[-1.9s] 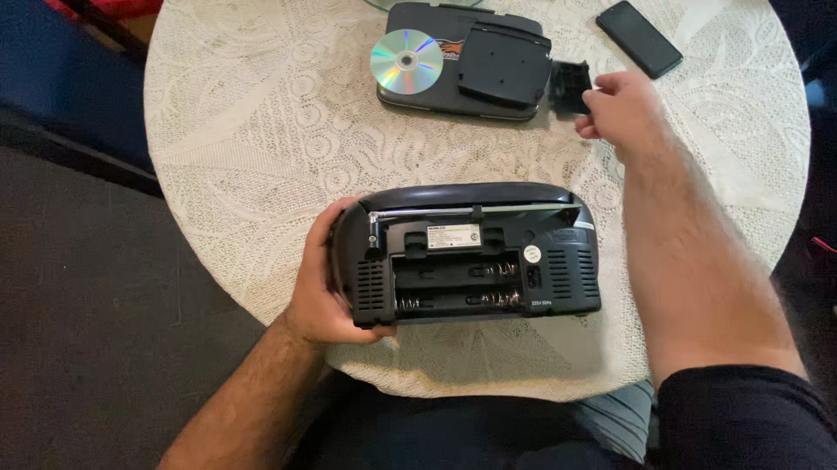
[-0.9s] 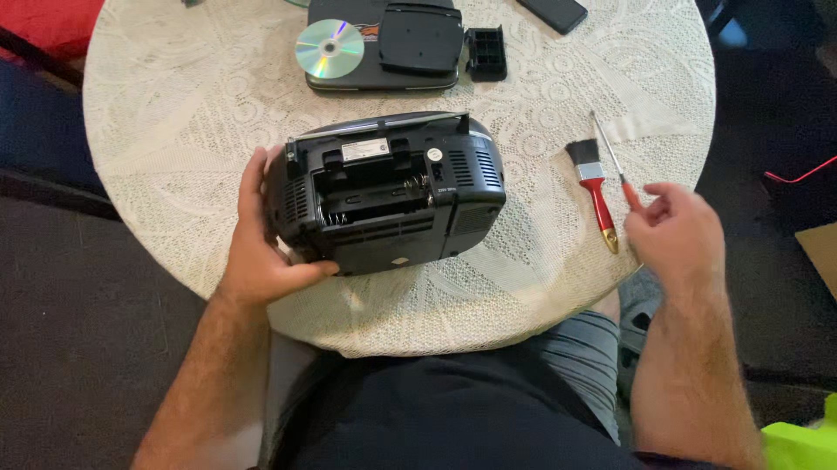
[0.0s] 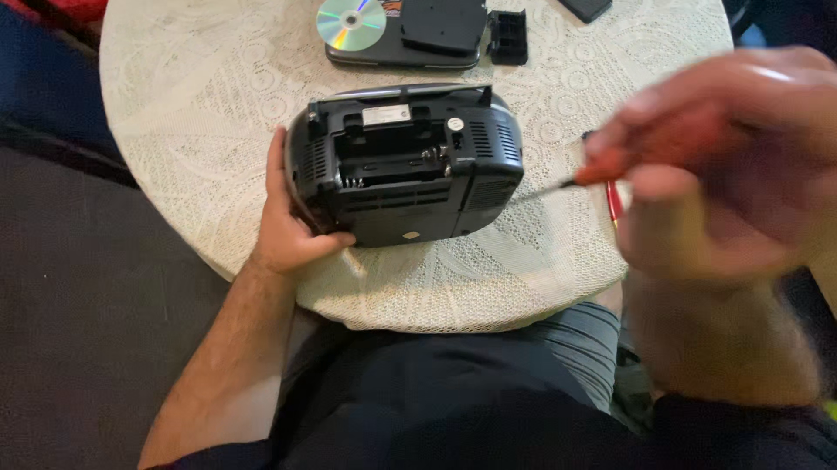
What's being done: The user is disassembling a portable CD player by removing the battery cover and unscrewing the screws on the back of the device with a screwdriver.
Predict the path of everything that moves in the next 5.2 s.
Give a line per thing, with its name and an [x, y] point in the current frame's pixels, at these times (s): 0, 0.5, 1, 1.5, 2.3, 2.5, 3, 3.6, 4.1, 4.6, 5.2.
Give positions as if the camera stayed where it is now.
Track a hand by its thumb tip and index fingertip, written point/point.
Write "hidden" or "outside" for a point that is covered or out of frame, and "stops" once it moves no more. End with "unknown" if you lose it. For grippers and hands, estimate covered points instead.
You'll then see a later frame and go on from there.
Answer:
red-handled screwdriver: [591, 175] [492, 135] [491, 125] [491, 133] [488, 141] [491, 127] [489, 130] [490, 128] [490, 125] [491, 124] [493, 118]
right hand: [646, 169]/[718, 80] [491, 95]/[526, 28] [502, 80]/[500, 55] [558, 20]/[513, 48] [590, 1]/[518, 84] [549, 31]/[512, 3] [533, 76]/[529, 39] [532, 76]/[533, 40] [518, 85]/[533, 24] [523, 90]/[538, 20] [524, 42]/outside

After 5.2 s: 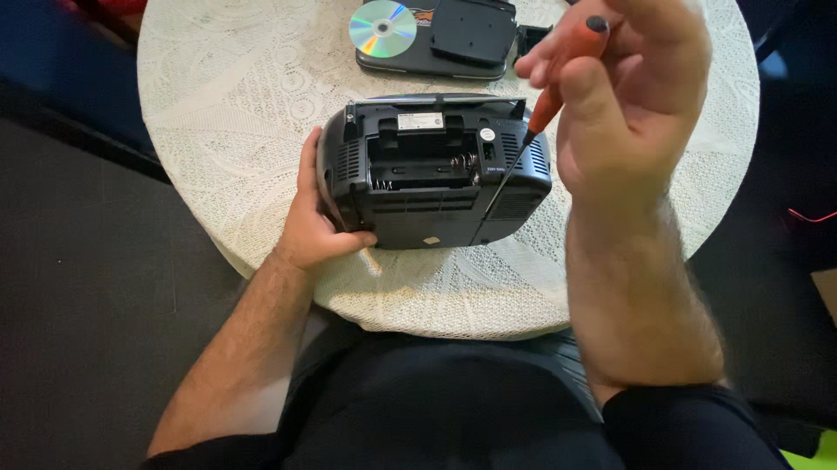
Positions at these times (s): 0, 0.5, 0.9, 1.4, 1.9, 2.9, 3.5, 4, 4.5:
black portable CD player: [434, 171] [434, 172] [434, 172] [435, 170] [434, 170] [475, 157] [476, 146] stops
red-handled screwdriver: [535, 128] [537, 130] [536, 135] [538, 108] [542, 108] [612, 110] [592, 86] stops
left hand: [373, 237]/[315, 128] [374, 239]/[315, 129] [374, 237]/[316, 129] [375, 235]/[313, 129] [374, 237]/[317, 127] [404, 218]/[359, 109] [408, 206]/[365, 106] [390, 203]/[366, 105] [375, 192]/[370, 114]
right hand: [573, 56]/outside [584, 69]/[599, 14] [555, 94]/[574, 58] [591, 57]/[569, 32] [583, 68]/[580, 25] [667, 29]/[617, 19] [651, 11]/[623, 8] [631, 25]/outside [636, 20]/[612, 25]

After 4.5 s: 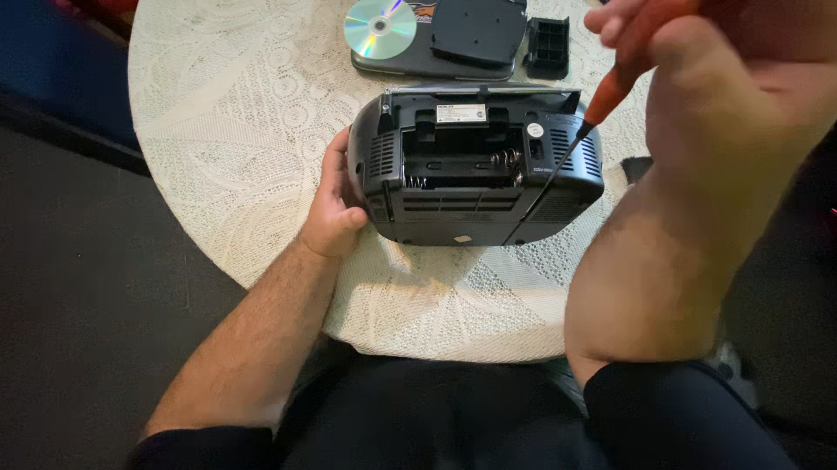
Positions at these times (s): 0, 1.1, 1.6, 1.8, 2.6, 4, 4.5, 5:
red-handled screwdriver: [595, 115] [599, 123] [595, 131] [596, 130] [585, 155] [613, 135] [598, 149] [603, 149]
right hand: [656, 38]/[626, 43] [613, 75]/[671, 13] [621, 88]/[675, 23] [685, 86]/[619, 11] [586, 152]/[638, 49] [645, 102]/outside [600, 117]/[696, 4] [584, 134]/[704, 13]

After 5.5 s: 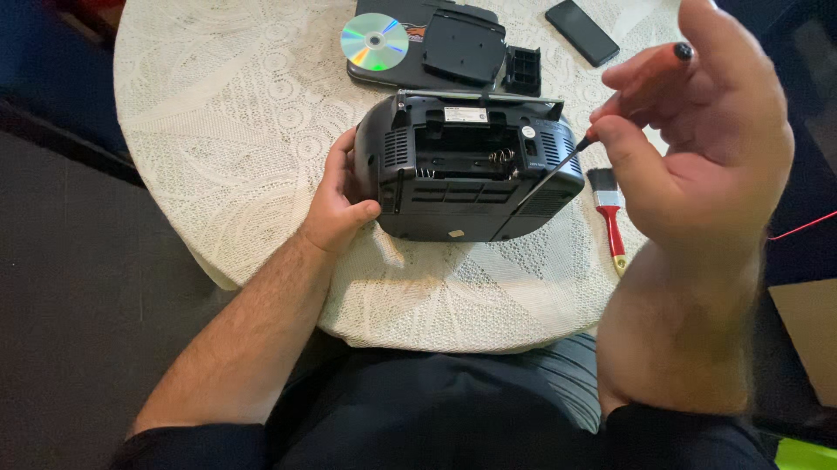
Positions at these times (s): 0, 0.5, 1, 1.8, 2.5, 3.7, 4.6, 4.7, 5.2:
black portable CD player: [468, 166] [469, 166] [466, 165] [466, 165] [466, 165] [448, 169] [448, 170] [445, 171] [446, 183]
red-handled screwdriver: [591, 136] [632, 138] [597, 205] [580, 234] [559, 209] [407, 133] [396, 121] [385, 131] [378, 137]
small dark screw: hidden hidden [463, 265] [373, 241] [329, 212] hidden hidden hidden hidden
left hand: [374, 209]/[358, 128] [375, 210]/[359, 126] [447, 299]/[450, 250] [371, 251]/[378, 236] [320, 201]/[309, 186] [399, 229]/[353, 143] [407, 231]/[352, 136] stops
right hand: [604, 112]/[688, 9] [664, 111]/[769, 7] [628, 192]/[754, 104] [604, 230]/[707, 178] [593, 207]/[705, 155] [404, 99]/[428, 12] [422, 27]/[414, 24] [416, 27]/[394, 26] [426, 11]/[394, 63]

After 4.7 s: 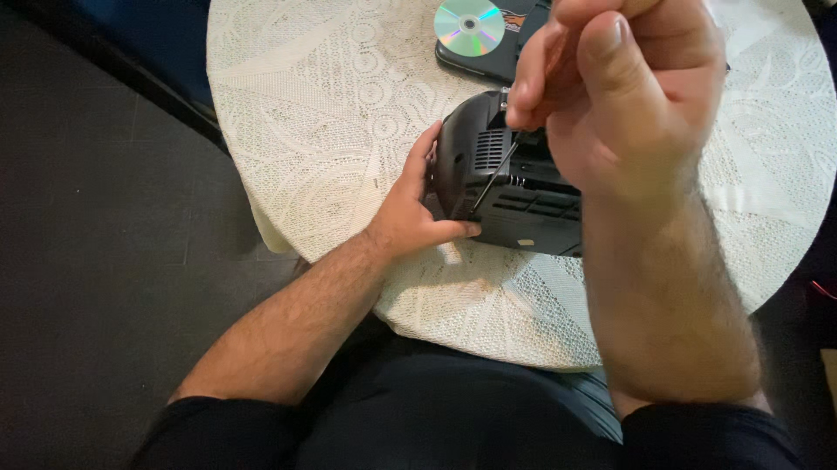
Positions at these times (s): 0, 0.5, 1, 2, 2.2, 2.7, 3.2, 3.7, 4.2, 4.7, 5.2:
black portable CD player: [540, 178] [539, 190] [538, 189] [537, 190] [538, 191] [540, 190] [544, 190] [556, 174] stops
red-handled screwdriver: [521, 131] [515, 137] [509, 142] [557, 76] [565, 90] [568, 86] [556, 88] [536, 126] [537, 122] [539, 112] [539, 113]
right hand: [603, 22]/[558, 17] [644, 6]/[542, 57] outside/[548, 48] [629, 17]/[560, 33] [624, 5]/[557, 70] [626, 6]/[554, 57] [614, 13]/[553, 28] [564, 77]/[586, 44] [562, 55]/[574, 28] [598, 49]/outside [610, 45]/[567, 0]

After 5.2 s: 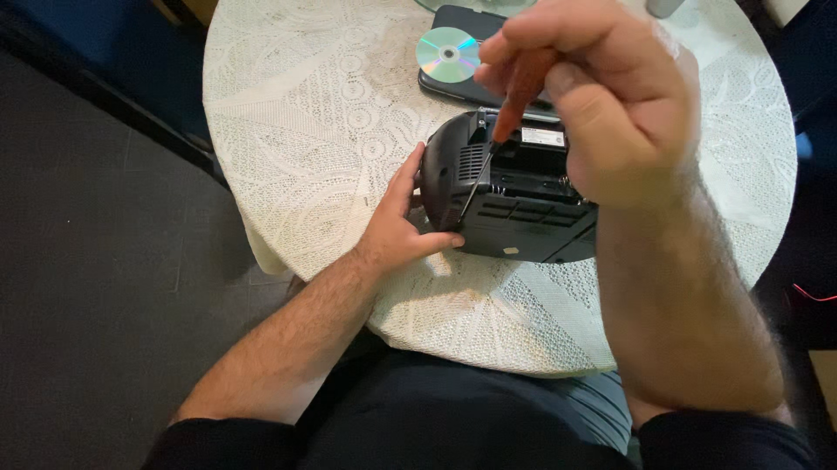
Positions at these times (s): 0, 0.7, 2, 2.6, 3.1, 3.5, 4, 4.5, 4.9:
red-handled screwdriver: [504, 131] [503, 132] [503, 134] [510, 135] [508, 135] [530, 126] [517, 148] [500, 163] [500, 164]
left hand: [459, 241]/[421, 146] [478, 169]/[500, 156] [502, 174]/[479, 168] [495, 174]/[490, 169] [488, 174]/[503, 166] [502, 183]/[481, 180] [450, 181]/[445, 166] [444, 239]/[435, 230] [451, 244]/[435, 237]
right hand: [558, 72]/[519, 37] [551, 67]/[506, 33] [491, 91]/[527, 35] [514, 94]/[530, 30] [532, 98]/[561, 15] [499, 121]/[543, 11] [513, 119]/[555, 25] [493, 128]/[528, 36] [499, 130]/[535, 39]

